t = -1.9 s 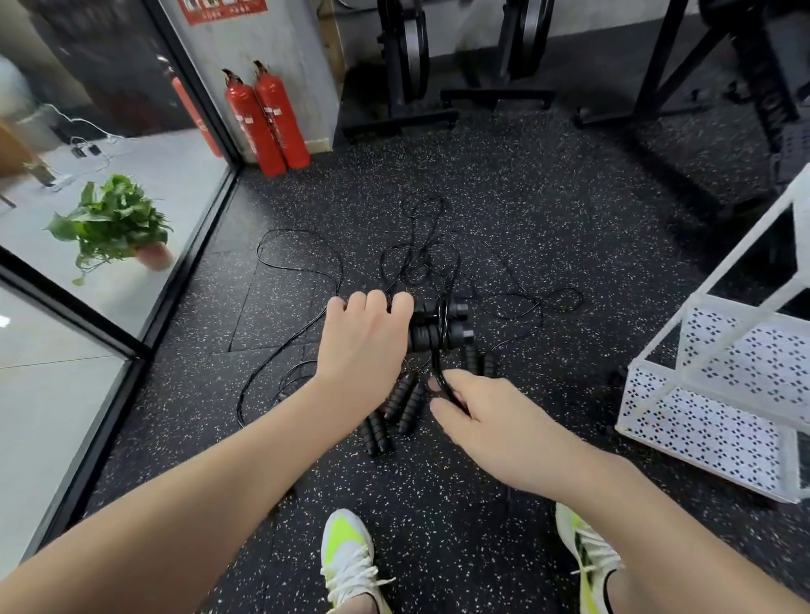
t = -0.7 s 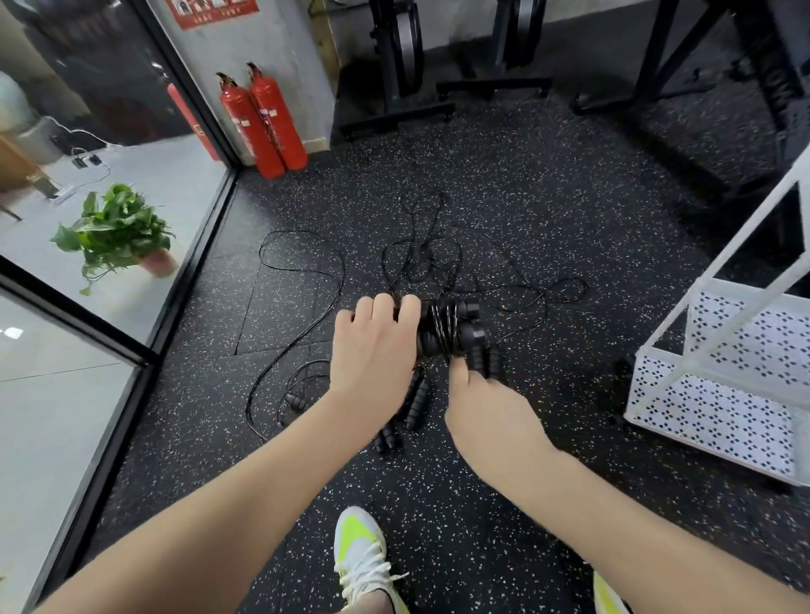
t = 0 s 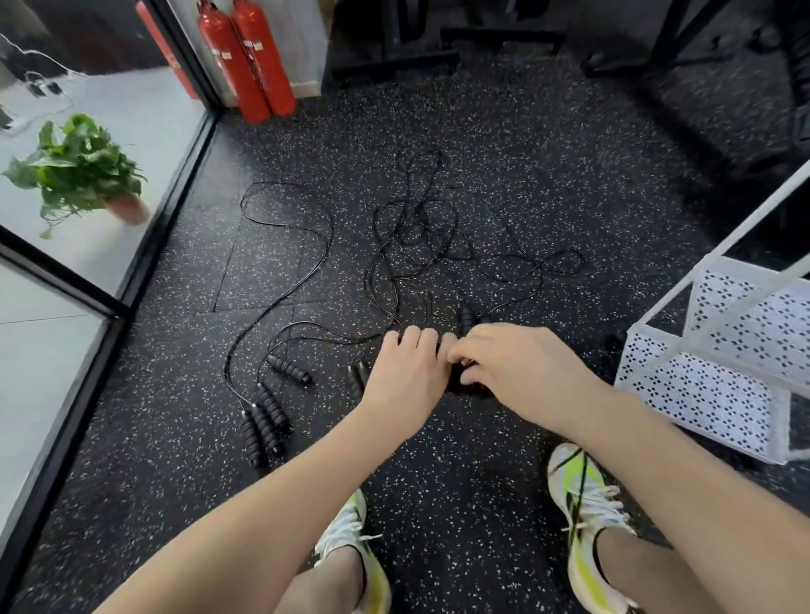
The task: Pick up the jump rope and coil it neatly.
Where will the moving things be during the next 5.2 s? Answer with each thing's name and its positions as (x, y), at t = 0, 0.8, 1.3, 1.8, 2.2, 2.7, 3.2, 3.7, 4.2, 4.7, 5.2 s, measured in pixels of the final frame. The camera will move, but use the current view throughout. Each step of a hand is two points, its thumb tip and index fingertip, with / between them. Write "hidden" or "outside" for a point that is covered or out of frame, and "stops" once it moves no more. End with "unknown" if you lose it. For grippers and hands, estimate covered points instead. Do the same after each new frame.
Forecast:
black jump rope with foam handles: (458, 373) (460, 387) (470, 376) (464, 347) (452, 339) (486, 386) (490, 371) (473, 296) (460, 343) (518, 370) (533, 380)
left hand: (424, 383)/(433, 357) (414, 375)/(435, 354) (407, 373)/(439, 349) (416, 361)/(435, 324) (405, 356)/(417, 329) (440, 375)/(467, 348) (435, 375)/(460, 342) (424, 321)/(437, 284) (435, 356)/(456, 323) (464, 359)/(484, 327) (474, 356)/(497, 326)
right hand: (456, 365)/(444, 354) (501, 385)/(462, 359) (515, 322)/(498, 326) (485, 381)/(479, 389) (440, 407)/(447, 417) (467, 368)/(479, 354) (491, 330)/(478, 335) (450, 384)/(456, 367) (457, 349)/(460, 348) (509, 333)/(503, 321) (536, 321)/(525, 328)

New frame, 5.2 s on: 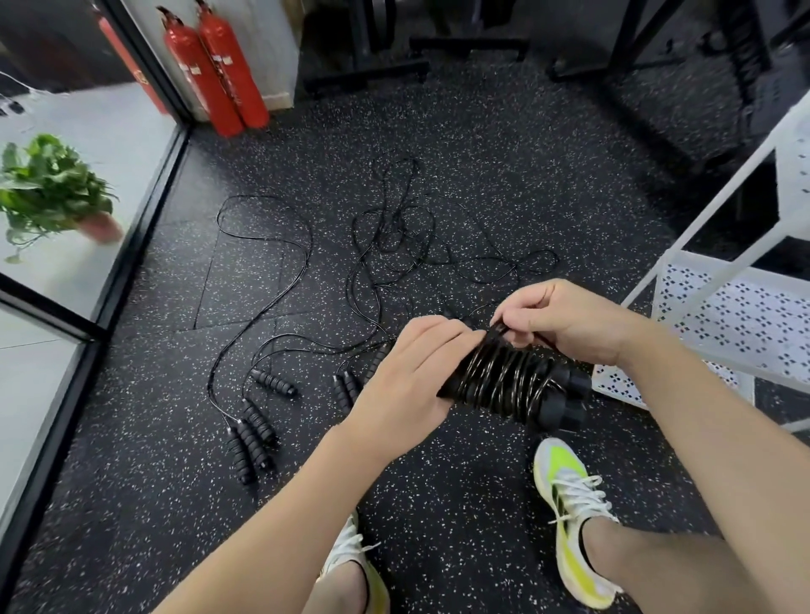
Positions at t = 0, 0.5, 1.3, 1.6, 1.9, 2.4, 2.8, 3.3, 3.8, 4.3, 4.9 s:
black jump rope with foam handles: (504, 380) (457, 311) (483, 372) (496, 371) (498, 320) (434, 250) (419, 252) (401, 253) (399, 242) (424, 249) (440, 263)
left hand: (448, 361)/(468, 330) (416, 338)/(420, 296) (423, 377)/(441, 354) (441, 375)/(450, 330) (472, 367)/(472, 284) (435, 298)/(413, 264) (431, 278)/(402, 245) (381, 250)/(418, 263) (421, 250)/(429, 261) (412, 263)/(429, 264) (471, 319)/(445, 273)
right hand: (503, 324)/(493, 331) (445, 344)/(436, 387) (450, 348)/(448, 347) (465, 343)/(460, 335) (471, 342)/(495, 344) (443, 281)/(433, 281) (451, 266)/(450, 320) (428, 287)/(403, 274) (444, 281)/(421, 250) (444, 281)/(444, 271) (462, 301)/(455, 285)

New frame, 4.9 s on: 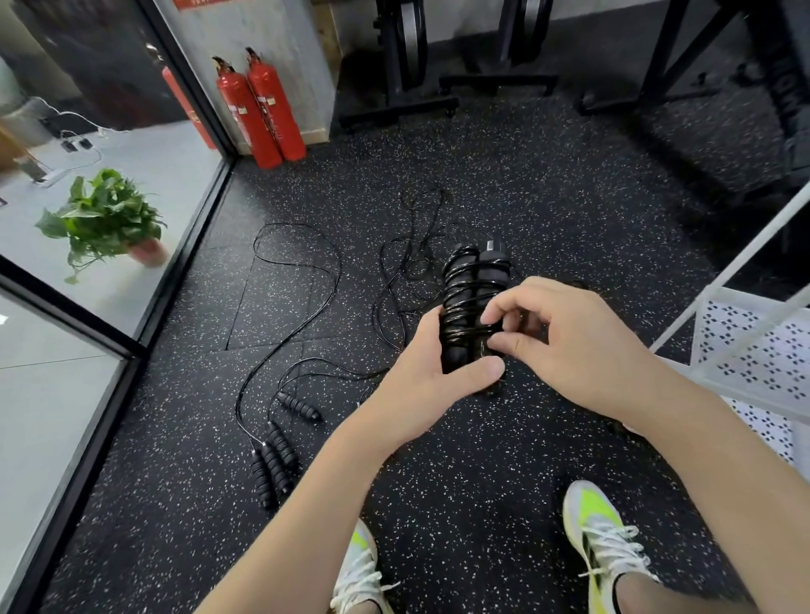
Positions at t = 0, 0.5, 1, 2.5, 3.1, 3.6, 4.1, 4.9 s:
black jump rope with foam handles: (471, 304) (474, 307) (469, 307) (474, 305) (484, 299) (485, 314) (486, 328) (490, 325)
left hand: (502, 362)/(475, 312) (495, 357)/(483, 312) (493, 347)/(479, 306) (483, 355)/(474, 305) (468, 345)/(462, 294) (474, 373)/(464, 315) (481, 383)/(474, 329) (488, 365)/(478, 332)
right hand: (492, 342)/(486, 327) (493, 343)/(478, 338) (491, 339)/(478, 326) (495, 338)/(485, 329) (496, 335)/(497, 348) (490, 355)/(498, 368) (492, 366)/(502, 380) (523, 319)/(521, 319)

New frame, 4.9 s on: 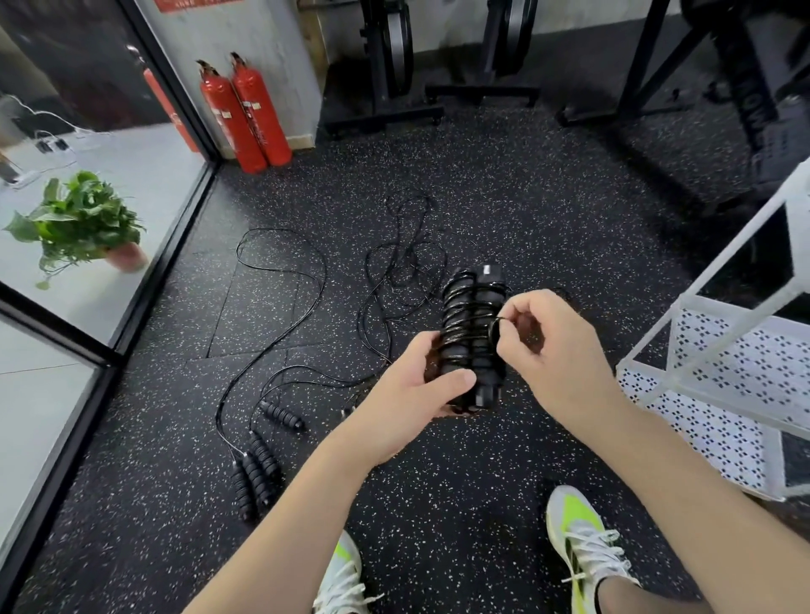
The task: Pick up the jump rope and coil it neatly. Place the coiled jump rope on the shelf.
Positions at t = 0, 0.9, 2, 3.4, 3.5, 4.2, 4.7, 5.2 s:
black jump rope with foam handles: (471, 334) outside outside hidden hidden hidden hidden hidden
black jump rope with foam handles: (462, 395) (462, 395) (462, 395) (462, 395) (462, 395) (462, 395) (481, 319) (497, 300)
left hand: (469, 375)/(460, 341) outside outside (480, 367)/(469, 354) (483, 371)/(469, 356) (476, 382)/(458, 366) (474, 372)/(459, 361) (494, 358)/(468, 325)
right hand: (503, 328)/(501, 329) outside outside (507, 378)/(511, 384) (503, 379)/(507, 385) (511, 405)/(512, 413) (505, 401)/(504, 409) (508, 360)/(509, 359)

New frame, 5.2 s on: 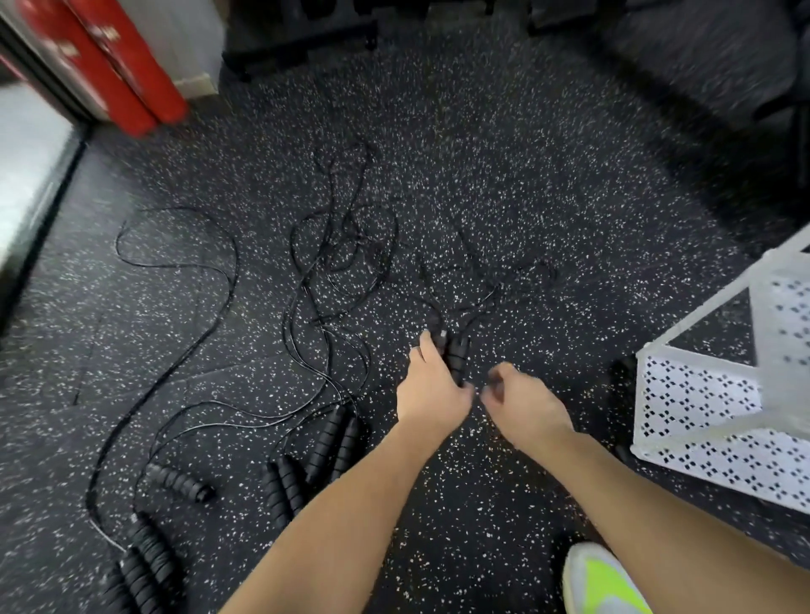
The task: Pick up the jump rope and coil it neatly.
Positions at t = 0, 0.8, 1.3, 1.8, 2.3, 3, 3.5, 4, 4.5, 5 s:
left hand: (469, 380)/(425, 331) outside/(356, 531) outside/(310, 503) unknown

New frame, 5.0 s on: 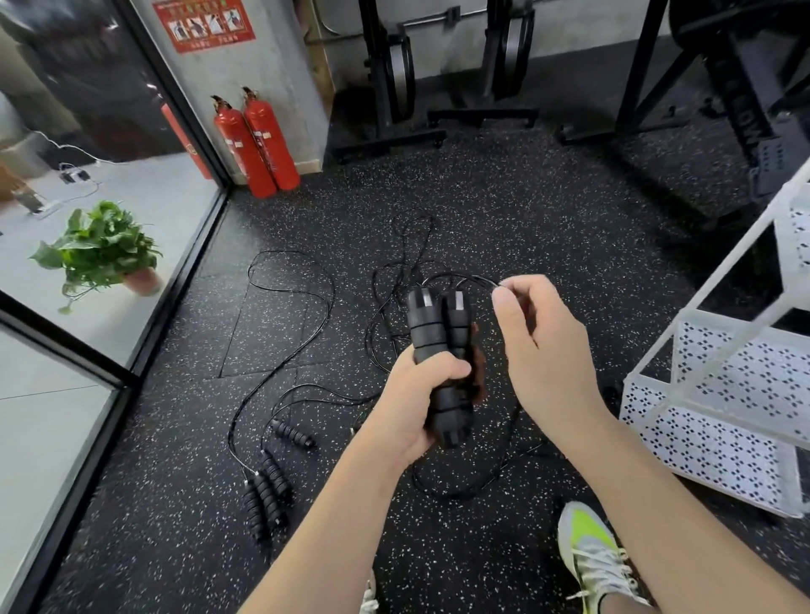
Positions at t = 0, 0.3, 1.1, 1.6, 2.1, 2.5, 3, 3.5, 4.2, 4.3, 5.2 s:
black jump rope with foam handles: (442, 358) (443, 364) (378, 330) (400, 324) (475, 368) (483, 397) (443, 409) (440, 407) (433, 388) (437, 387) (433, 394)
left hand: (470, 374)/(479, 341) (467, 387)/(482, 350) (411, 322)/(410, 287) (451, 316)/(443, 300) (487, 405)/(445, 297) (471, 416)/(463, 350) (433, 433)/(417, 395) (431, 420)/(410, 401) (412, 431)/(395, 366) (416, 427)/(401, 365) (418, 411)/(406, 377)
right hand: (503, 289)/(494, 295) (485, 300)/(482, 341) (436, 351)/(440, 411) (468, 315)/(427, 348) (497, 318)/(527, 363) (475, 347)/(508, 384) (450, 424)/(465, 424) (458, 412)/(462, 404) (472, 376)/(466, 372) (475, 370)/(469, 367) (435, 413)/(466, 427)

